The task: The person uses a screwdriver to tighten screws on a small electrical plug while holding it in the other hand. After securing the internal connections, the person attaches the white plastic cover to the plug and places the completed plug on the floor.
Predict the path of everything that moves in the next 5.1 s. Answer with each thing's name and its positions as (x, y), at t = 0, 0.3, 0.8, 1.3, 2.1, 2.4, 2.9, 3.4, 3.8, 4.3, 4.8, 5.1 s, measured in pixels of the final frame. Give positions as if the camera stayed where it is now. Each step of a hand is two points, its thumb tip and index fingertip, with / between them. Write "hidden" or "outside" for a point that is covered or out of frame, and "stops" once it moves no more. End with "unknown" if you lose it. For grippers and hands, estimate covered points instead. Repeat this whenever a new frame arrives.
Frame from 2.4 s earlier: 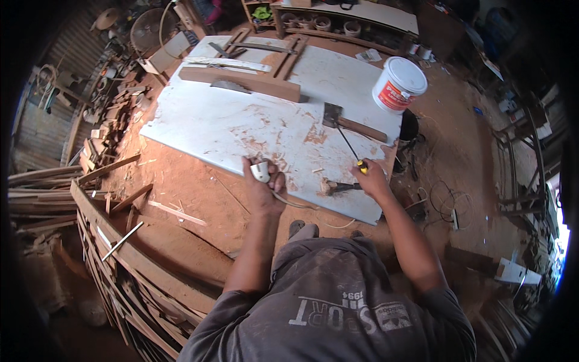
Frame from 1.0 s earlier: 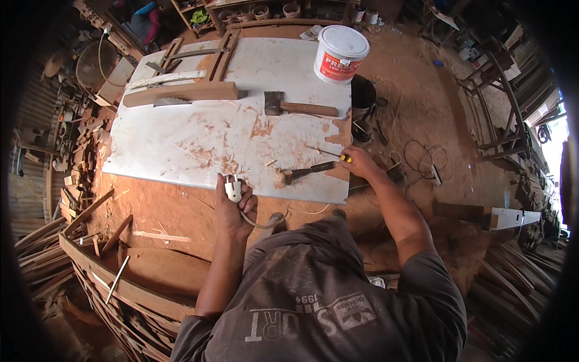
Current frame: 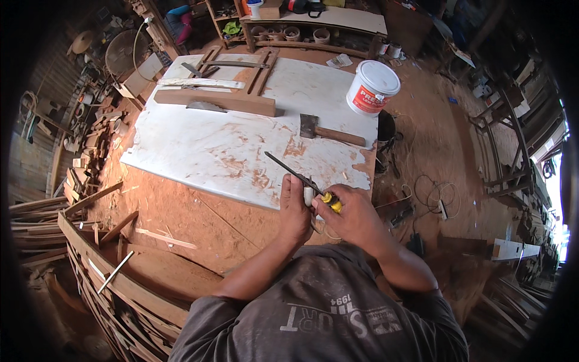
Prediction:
white electrical plug with cord: (308, 195) (305, 192) (279, 186) (283, 188) (287, 191) (286, 191) (287, 190) (290, 188) (286, 186) (286, 181) (263, 200) (236, 204)
yellow-handled screwdriver: (321, 194) (319, 191) (344, 216) (341, 216) (344, 209) (346, 209) (344, 204) (335, 209) (336, 206) (341, 207) (300, 221) (271, 232)
left hand: (292, 175)/(303, 182) (287, 173)/(300, 181) (259, 169)/(276, 174) (263, 169)/(280, 175) (273, 173)/(282, 178) (272, 171)/(281, 179) (273, 170)/(283, 178) (278, 171)/(290, 177) (273, 166)/(285, 175) (274, 160)/(283, 171) (255, 183)/(259, 191) (231, 188)/(234, 196)
right hand: (318, 204)/(327, 199) (318, 203)/(324, 197) (362, 226)/(357, 211) (361, 229)/(353, 214) (360, 216)/(366, 202) (359, 219)/(365, 205) (357, 219)/(364, 208) (355, 223)/(355, 208) (351, 218)/(352, 206) (345, 222)/(352, 206) (319, 242)/(309, 223) (279, 233)/(276, 225)

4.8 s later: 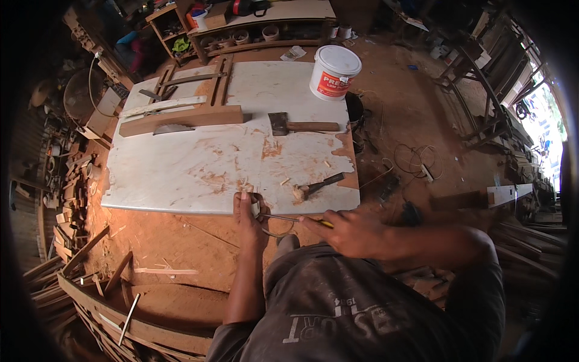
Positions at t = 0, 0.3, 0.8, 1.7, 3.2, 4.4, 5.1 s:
white electrical plug with cord: (256, 208) (229, 218) (238, 210) (428, 202) (520, 144) (418, 157) (419, 175)
yellow-handled screwdriver: (303, 220) (282, 239) (287, 233) (322, 171) stops
white power strip: (427, 173) (427, 173) (427, 173) (427, 173) (427, 173) (429, 175) (415, 171)
left hand: (244, 193)/(250, 199) (220, 203)/(225, 211) (229, 196)/(234, 203) (427, 208)/(421, 202) (479, 63)/(478, 67) (426, 162)/(431, 164) (417, 165)/(417, 170)
right hand: (324, 235)/(309, 219) (280, 237)/(275, 230) (284, 227)/(277, 233) (431, 195)/(413, 194) (516, 152)/(517, 155) (420, 156)/(415, 157) (418, 172)/(416, 178)

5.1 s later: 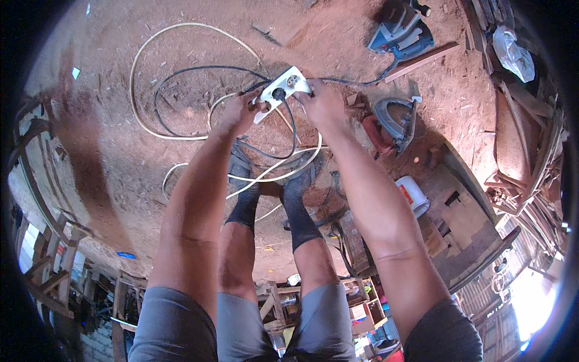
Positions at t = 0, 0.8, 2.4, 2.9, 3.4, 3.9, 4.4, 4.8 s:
white electrical plug with cord: (306, 89) (292, 77) (304, 102) (304, 102) (304, 102) (304, 102) hidden hidden
white power strip: (279, 93) (270, 94) (281, 108) stops
left hand: (264, 105)/(261, 88) (256, 103)/(247, 93) (315, 213)/(320, 214) (290, 219)/(291, 215) (292, 345)/(289, 320) (200, 360)/(190, 325) outside (416, 346)/(434, 321)
right hand: (299, 94)/(308, 83) (296, 82)/(296, 80) (371, 134)/(377, 130) (312, 209)/(320, 198) (346, 287)/(345, 271) (326, 328)/(323, 306) (332, 354)/(333, 332) outside

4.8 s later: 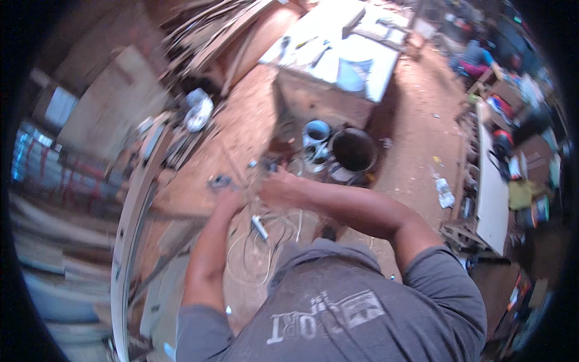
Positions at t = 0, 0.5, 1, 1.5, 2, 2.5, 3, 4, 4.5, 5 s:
metal try square with dark handle: (116, 272) (116, 272) (116, 272) (116, 272) (116, 272) (121, 269) (122, 271) outside outside outside
left hand: (244, 204)/(241, 198) (289, 199)/(284, 182) (304, 259)/(296, 258) outside unknown
right hand: (262, 214)/(257, 206) (269, 199)/(255, 178) (358, 244)/(360, 241) (309, 210)/(310, 214) (237, 259)/(244, 258) (118, 266)/(119, 263) (126, 272)/(120, 267) outside outside outside

